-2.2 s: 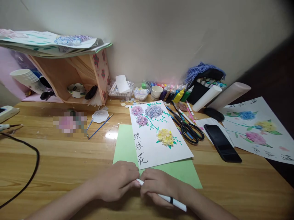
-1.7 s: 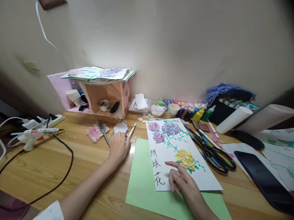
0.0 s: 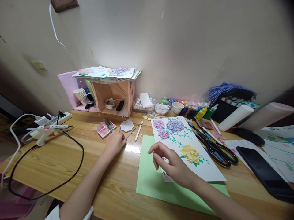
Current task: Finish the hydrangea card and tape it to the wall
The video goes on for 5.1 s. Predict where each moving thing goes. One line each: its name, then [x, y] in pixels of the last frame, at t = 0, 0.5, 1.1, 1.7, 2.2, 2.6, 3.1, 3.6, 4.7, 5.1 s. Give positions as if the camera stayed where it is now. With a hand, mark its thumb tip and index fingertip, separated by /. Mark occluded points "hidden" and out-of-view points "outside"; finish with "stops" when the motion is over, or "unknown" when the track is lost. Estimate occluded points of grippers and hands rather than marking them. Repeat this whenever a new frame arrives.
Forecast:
blue paintbrush: [130, 134] [146, 132] outside [235, 80] [219, 87] [226, 90] [234, 104] [231, 141] [218, 88] [208, 94]
white paint bottle: hidden hidden hidden hidden hidden hidden [223, 90] [222, 132] [207, 86] hidden
left hand: [124, 137]/[124, 140] [141, 142]/[139, 145] [209, 103]/[203, 103] [191, 109]/[188, 103] [193, 102]/[189, 100] [195, 100]/[192, 98] [230, 80]/[220, 83] [231, 125]/[231, 131] [214, 84]/[207, 86] [197, 94]/[193, 94]
right hand: [154, 153]/[150, 155] [176, 168]/[165, 155] outside/[262, 94] [231, 80]/[223, 82] [216, 93]/[211, 93] [222, 95]/[215, 96] [221, 97]/[215, 93] [217, 144]/[207, 139] [217, 100]/[212, 97] [211, 105]/[206, 104]

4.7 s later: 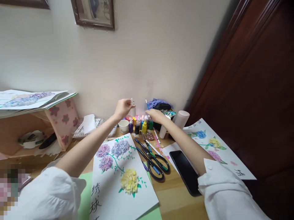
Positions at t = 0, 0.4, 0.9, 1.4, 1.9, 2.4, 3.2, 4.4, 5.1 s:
blue paintbrush: [147, 107] [145, 111] [159, 102] [158, 116] [114, 175] [55, 205] [58, 189] [82, 162] [90, 193]
gray paint bottle: hidden hidden [148, 116] [141, 129] [95, 197] outside outside [42, 213] [75, 195]
white nozzle cap of the gray bottle: hidden hidden [154, 110] [136, 129] [107, 159] [52, 216] [45, 207] [53, 204] [79, 177]
left hand: [137, 106]/[133, 109] [137, 113]/[135, 112] [139, 115]/[138, 113] [145, 134]/[144, 130] [103, 200]/[106, 192] outside/[57, 214] outside/[45, 209] [48, 219]/[54, 203] [64, 184]/[58, 166]
right hand: [149, 117]/[145, 115] [149, 121]/[146, 120] [153, 113]/[152, 110] [142, 126]/[145, 121] [91, 198]/[95, 189] [28, 212]/outside [30, 215]/[46, 206] [80, 174]/[77, 177] [69, 214]/[78, 192]

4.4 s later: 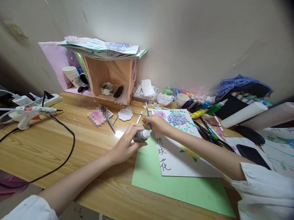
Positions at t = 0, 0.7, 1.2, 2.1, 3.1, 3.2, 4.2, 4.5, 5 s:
blue paintbrush: [148, 115] [189, 139] [235, 158] [180, 134] [171, 126] [171, 127] [170, 127] stops
gray paint bottle: [140, 136] [171, 135] [212, 148] [170, 138] [163, 131] [163, 131] stops
white nozzle cap of the gray bottle: [146, 134] [174, 123] [209, 131] [156, 140] [151, 137] stops
white flower-shaped palette: [125, 114] [125, 114] [127, 114] [144, 144] stops
left hand: [145, 141]/[147, 134] [144, 124]/[138, 110] [130, 118]/[126, 111] [146, 154]/[146, 131] stops
right hand: [147, 124]/[145, 124] [169, 145]/[172, 134] [212, 155]/[211, 146] [169, 140]/[167, 137] [158, 130]/[162, 131] [157, 130]/[162, 132] [156, 131]/[163, 133] stops

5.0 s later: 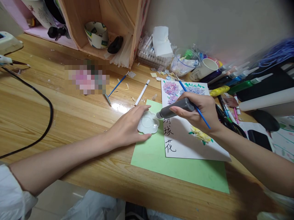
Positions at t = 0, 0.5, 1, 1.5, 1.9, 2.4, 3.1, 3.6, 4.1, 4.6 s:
blue paintbrush: [194, 103] [194, 102] [180, 100] [184, 98] [186, 98] [185, 99] [186, 100] [199, 96] [229, 132] [280, 194]
gray paint bottle: [176, 108] [177, 108] [171, 108] [174, 104] [175, 104] [175, 104] [175, 106] [185, 99] [227, 119] [239, 162]
white nozzle cap of the gray bottle: [158, 115] [158, 114] [155, 116] [156, 114] [157, 114] [157, 114] [156, 115] [165, 109] [226, 95] [284, 153]
white flower-shaped palette: [148, 123] [148, 123] [148, 123] [148, 123] [148, 123] [148, 123] [148, 123] [148, 123] [150, 112] [150, 112]
left hand: [150, 133]/[154, 108] [149, 133]/[154, 108] [149, 133]/[155, 108] [150, 133]/[154, 109] [149, 133]/[154, 109] [149, 133]/[154, 109] [149, 133]/[153, 109] [149, 133]/[152, 109] [169, 116]/[177, 92] unknown
right hand: [167, 108]/[180, 112] [169, 106]/[176, 109] [155, 114]/[174, 109] [160, 102]/[179, 106] [162, 103]/[178, 107] [161, 104]/[179, 107] [161, 104]/[179, 109] [185, 89]/[186, 101] [245, 120]/[216, 113] [242, 173]/[221, 154]

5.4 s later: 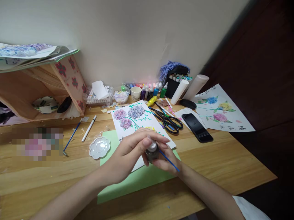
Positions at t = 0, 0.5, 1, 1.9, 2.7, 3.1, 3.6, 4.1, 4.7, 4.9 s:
blue paintbrush: [166, 158] [157, 151] [169, 150] hidden [160, 139] [161, 140] [158, 141] [159, 142] [160, 142] [160, 144]
gray paint bottle: [152, 153] [151, 153] [156, 149] hidden [154, 140] [155, 138] [153, 140] [154, 141] stops
white nozzle cap of the gray bottle: [152, 145] [149, 146] [152, 142] [152, 140] [140, 116] [134, 120] [136, 122] [135, 122] [143, 125] [148, 130]
left hand: [153, 139]/[167, 148] [152, 139]/[154, 157] [161, 148]/[165, 153] [163, 143]/[162, 149] [147, 123]/[146, 117] [132, 115]/[138, 117] [134, 116]/[138, 120] [133, 114]/[136, 121] [148, 126]/[146, 123] [151, 132]/[150, 129]
right hand: [150, 165]/[144, 159] [137, 156]/[146, 153] [144, 157]/[144, 149] unknown

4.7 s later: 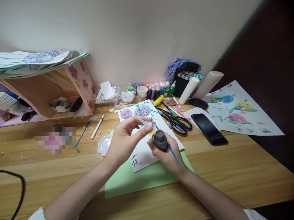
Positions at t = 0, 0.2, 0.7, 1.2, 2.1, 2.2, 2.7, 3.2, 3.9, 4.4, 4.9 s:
blue paintbrush: [166, 142] [167, 144] [166, 142] [169, 147] [169, 145] [168, 146] [171, 146] [149, 132] [109, 116] [114, 117] [128, 148]
gray paint bottle: [160, 141] [160, 142] [161, 148] [164, 150] [162, 145] [163, 145] [164, 145] [143, 132] [104, 121] [99, 124] [99, 124]
white nozzle cap of the gray bottle: [149, 124] [153, 130] [158, 141] [162, 141] [149, 121] [148, 120] [149, 121] [105, 127] [82, 132] [90, 134] [103, 142]
left hand: [153, 126]/[152, 123] [157, 132]/[156, 128] [164, 148]/[163, 140] [166, 148]/[168, 139] [147, 120]/[153, 119] [144, 119]/[151, 119] [145, 120]/[151, 122] [102, 126]/[106, 124] [81, 133]/[82, 130] [89, 136]/[91, 133] [98, 142]/[105, 141]
right hand: [147, 142]/[154, 145] [147, 143]/[153, 144] [148, 147]/[155, 147] [151, 151]/[152, 144] [149, 145]/[156, 148] [149, 145]/[156, 148] [150, 145]/[158, 148] [135, 141]/[134, 134] [103, 129]/[103, 123] [105, 120]/[103, 117] [124, 142]/[119, 154]

